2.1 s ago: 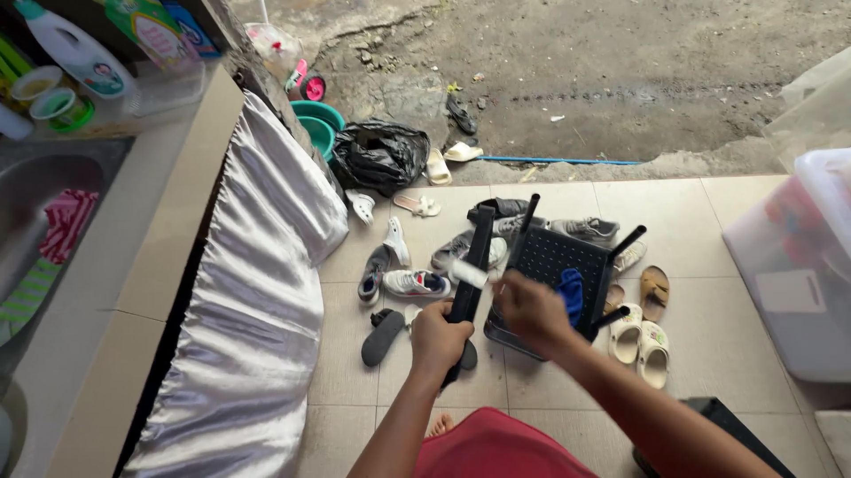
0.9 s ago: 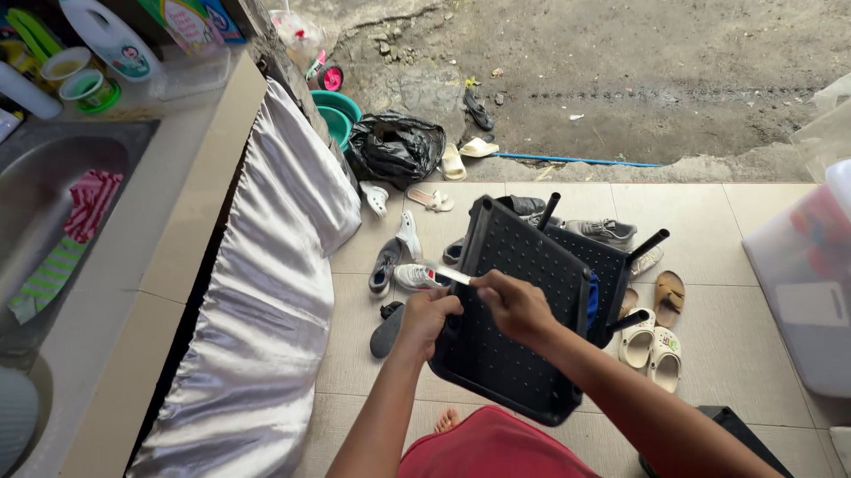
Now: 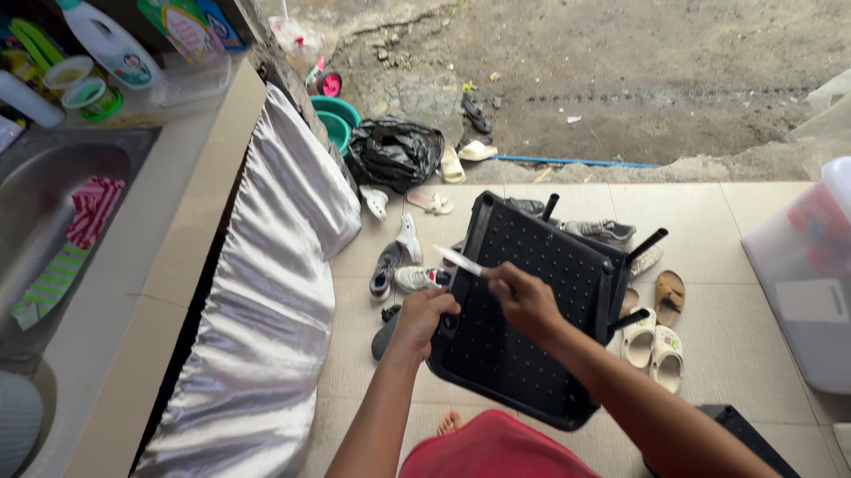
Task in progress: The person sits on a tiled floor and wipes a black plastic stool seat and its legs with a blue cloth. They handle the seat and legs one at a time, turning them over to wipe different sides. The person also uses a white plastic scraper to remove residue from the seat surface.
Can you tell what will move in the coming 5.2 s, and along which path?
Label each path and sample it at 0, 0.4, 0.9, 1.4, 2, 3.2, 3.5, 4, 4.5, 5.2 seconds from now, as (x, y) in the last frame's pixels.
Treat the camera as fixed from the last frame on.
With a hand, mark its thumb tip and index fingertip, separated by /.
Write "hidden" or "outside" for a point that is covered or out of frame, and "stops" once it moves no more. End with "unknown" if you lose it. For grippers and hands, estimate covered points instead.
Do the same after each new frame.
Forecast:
black perforated plastic seat panel: (521, 313) (493, 300) (471, 273) (476, 273) (473, 277) (468, 282) (469, 280) (467, 299) (475, 282) (471, 287)
knife-like scraper with pale blade: (468, 264) (464, 297) (459, 298) (471, 282) (467, 304) (468, 278) (468, 279) (486, 268) (495, 267) (486, 282)
left hand: (455, 308)/(462, 297) (467, 310)/(460, 295) (472, 315)/(460, 305) (474, 319)/(465, 308) (471, 315)/(461, 302) (468, 322)/(462, 314) (469, 326)/(462, 315) (460, 328)/(454, 315) (475, 336)/(463, 314) (469, 338)/(453, 316)
right hand: (494, 291)/(486, 284) (491, 303)/(483, 294) (487, 312)/(482, 306) (501, 309)/(494, 309) (492, 314)/(486, 306) (489, 308)/(485, 299) (492, 307)/(487, 302) (510, 281)/(510, 282) (475, 289)/(484, 302) (502, 306)/(512, 315)

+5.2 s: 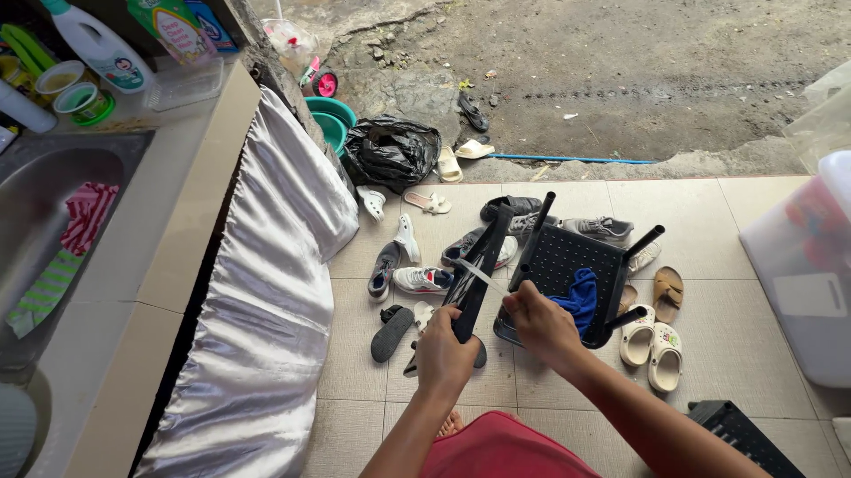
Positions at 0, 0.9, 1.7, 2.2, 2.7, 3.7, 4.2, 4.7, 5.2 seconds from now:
black perforated plastic seat panel: (472, 285) (473, 298) (482, 290) (482, 303) (476, 275) (478, 281) (474, 297) (474, 280) (474, 274)
knife-like scraper with pale blade: (488, 280) (482, 292) (485, 280) (490, 292) (459, 308) (468, 298) (522, 245) (481, 280) (467, 308)
left hand: (471, 337)/(454, 314) (474, 351)/(461, 325) (465, 350)/(452, 326) (464, 350)/(450, 327) (461, 335)/(441, 315) (459, 344)/(446, 319) (445, 355)/(439, 332) (408, 319)/(402, 303) (404, 311)/(400, 297)
right hand: (504, 304)/(514, 313) (504, 302)/(518, 308) (509, 301)/(517, 304) (505, 317)/(513, 324) (478, 320)/(493, 320) (492, 301)/(504, 303) (533, 266)/(550, 276) (510, 298)/(506, 292) (500, 309)/(492, 306)

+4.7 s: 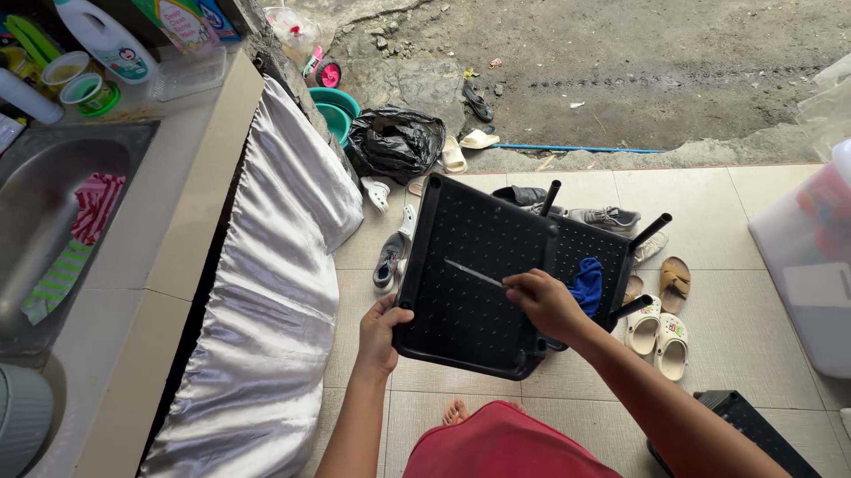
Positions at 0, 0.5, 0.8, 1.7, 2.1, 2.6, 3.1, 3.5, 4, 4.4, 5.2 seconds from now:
black perforated plastic seat panel: (476, 276) (476, 270) (459, 259) (479, 293) (501, 296) (497, 281) (494, 281) (511, 299) (515, 301) (509, 301) (509, 305)
knife-like scraper with pale blade: (483, 276) (468, 304) (523, 278) (534, 242) (486, 282) (464, 303) (461, 298) (464, 308) (461, 302) (457, 310) (459, 296)
left hand: (409, 315)/(404, 299) (405, 307)/(402, 293) (385, 306)/(380, 290) (424, 341)/(403, 283) (456, 321)/(455, 303) (456, 322)/(458, 296) (454, 320)/(454, 301) (443, 319)/(453, 303) (441, 319)/(452, 306) (443, 319)/(453, 306) (431, 318)/(446, 312)
right hand: (511, 294)/(508, 287) (502, 305)/(494, 302) (545, 278)/(539, 275) (548, 256)/(549, 234) (516, 296)/(499, 273) (490, 330)/(471, 303) (490, 326)/(475, 301) stops

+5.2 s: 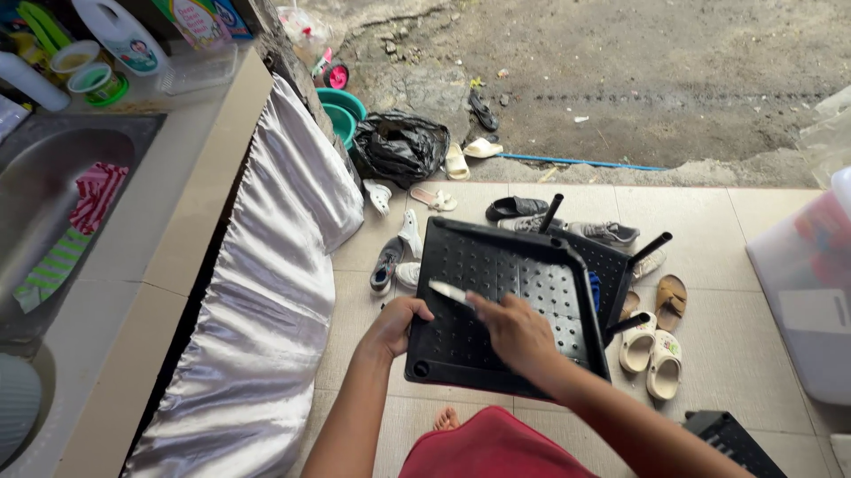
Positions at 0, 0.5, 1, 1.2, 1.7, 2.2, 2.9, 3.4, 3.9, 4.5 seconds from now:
black perforated plastic seat panel: (505, 305) (511, 311) (516, 310) (503, 285) (451, 254) (453, 261) (456, 259) (468, 273) stops
knife-like scraper with pale blade: (456, 295) (451, 295) (459, 290) (454, 291) (447, 301) (449, 307) (450, 302) (452, 306) (529, 270) (539, 268)
left hand: (427, 316)/(442, 310) (427, 316)/(447, 312) (431, 318)/(450, 315) (448, 310)/(455, 295) (459, 312)/(443, 286) (460, 314)/(441, 287) (459, 318)/(444, 291) (464, 323)/(451, 294) (417, 330)/(417, 298) (430, 329)/(427, 299)
right hand: (484, 321)/(467, 299) (482, 321)/(466, 301) (486, 317)/(473, 297) (486, 320)/(468, 297) (477, 329)/(463, 304) (475, 329)/(461, 304) (478, 332)/(464, 309) (484, 322)/(468, 298) (546, 289)/(549, 292) (541, 285)/(548, 275)

